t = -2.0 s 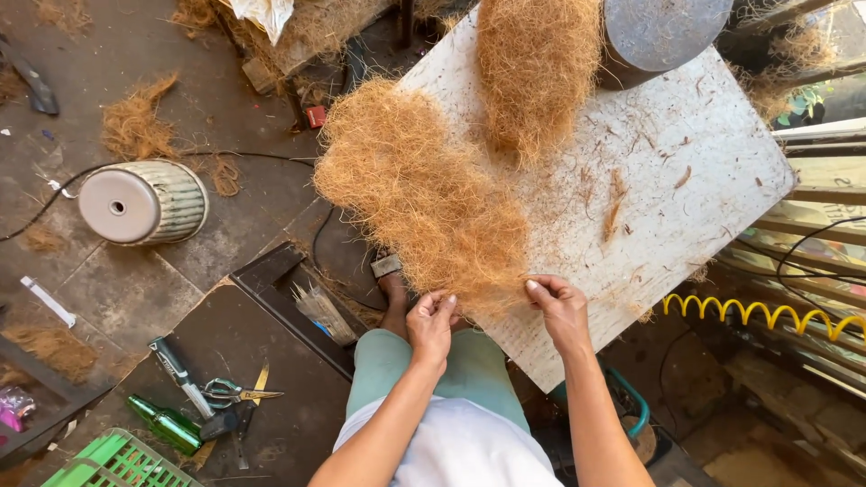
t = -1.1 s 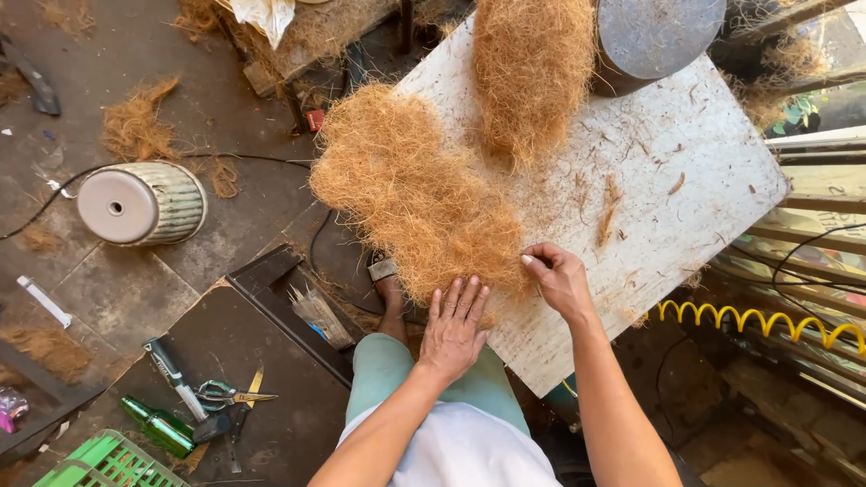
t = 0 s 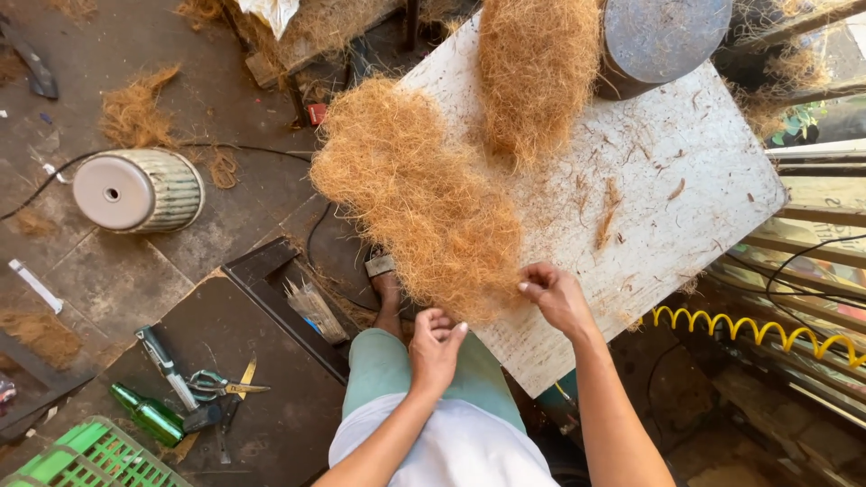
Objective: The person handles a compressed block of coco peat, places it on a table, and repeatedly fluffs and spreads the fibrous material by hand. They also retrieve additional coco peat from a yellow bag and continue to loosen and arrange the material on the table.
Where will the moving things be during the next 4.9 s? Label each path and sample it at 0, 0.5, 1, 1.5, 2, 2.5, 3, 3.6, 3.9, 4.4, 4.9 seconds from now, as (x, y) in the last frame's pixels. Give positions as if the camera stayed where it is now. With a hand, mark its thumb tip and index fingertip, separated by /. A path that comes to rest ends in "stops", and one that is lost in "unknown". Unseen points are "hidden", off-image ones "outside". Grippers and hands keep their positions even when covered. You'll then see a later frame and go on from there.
small tuft of coconut fiber: hidden hidden hidden (604, 208) (587, 318) (507, 310) (523, 297) (524, 297) (524, 301) (522, 285) (532, 281)
left hand: (465, 327)/(444, 312) (451, 311)/(440, 306) (552, 115)/(577, 79) (555, 108)/(571, 73) (553, 276)/(536, 254) (468, 325)/(461, 316) (490, 320)/(481, 315) (468, 329)/(463, 324) (488, 346)/(456, 325) (532, 342)/(516, 306) (531, 341)/(513, 304)
right hand: (518, 287)/(518, 274) (542, 252)/(548, 241) (535, 139)/(540, 132) (612, 222)/(618, 214) (600, 335)/(598, 323) (545, 310)/(547, 301) (520, 320)/(542, 288) (533, 312)/(554, 284) (529, 312)/(549, 279) (513, 313)/(523, 285) (528, 301)/(536, 277)

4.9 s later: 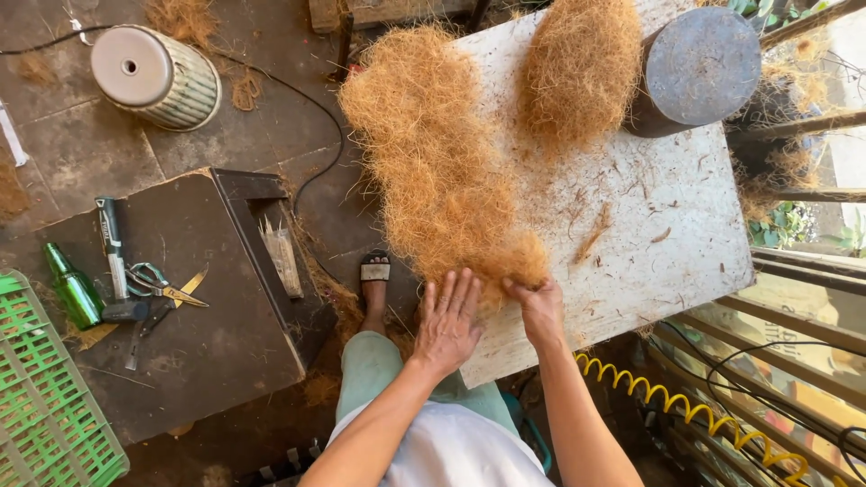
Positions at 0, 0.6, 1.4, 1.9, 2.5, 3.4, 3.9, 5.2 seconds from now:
left hand: (485, 325)/(482, 281) (503, 316)/(508, 271) (507, 271)/(513, 248) (510, 231)/(514, 226) (502, 246)/(509, 225) (497, 254)/(495, 245) (483, 283)/(492, 272) (509, 262)/(503, 259)
right hand: (496, 281)/(511, 263) (514, 262)/(516, 259) (520, 254)/(519, 248) (534, 245)/(534, 241) (546, 246)/(546, 242) (524, 276)/(532, 262) (525, 279)/(532, 263) (514, 257)/(526, 242)

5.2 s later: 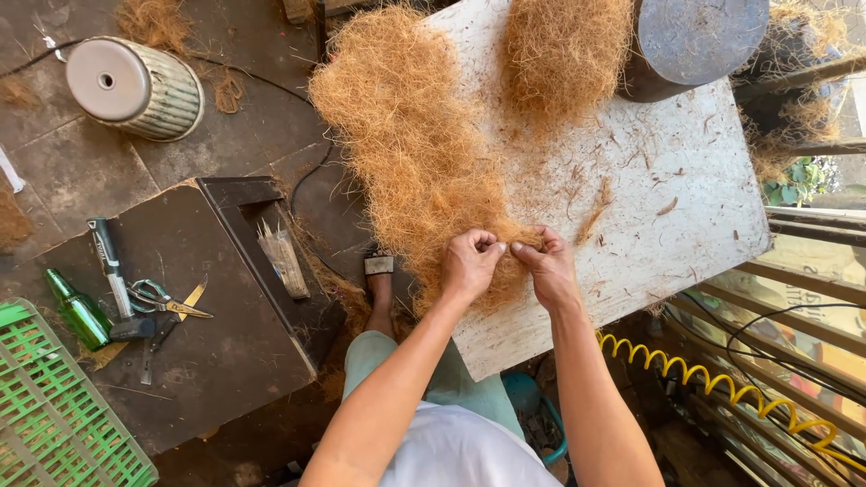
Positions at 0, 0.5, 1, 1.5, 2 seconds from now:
right hand: (509, 246)/(520, 229) (512, 244)/(520, 231) (540, 242)/(548, 232) (507, 251)/(506, 246) (503, 252)/(501, 246)

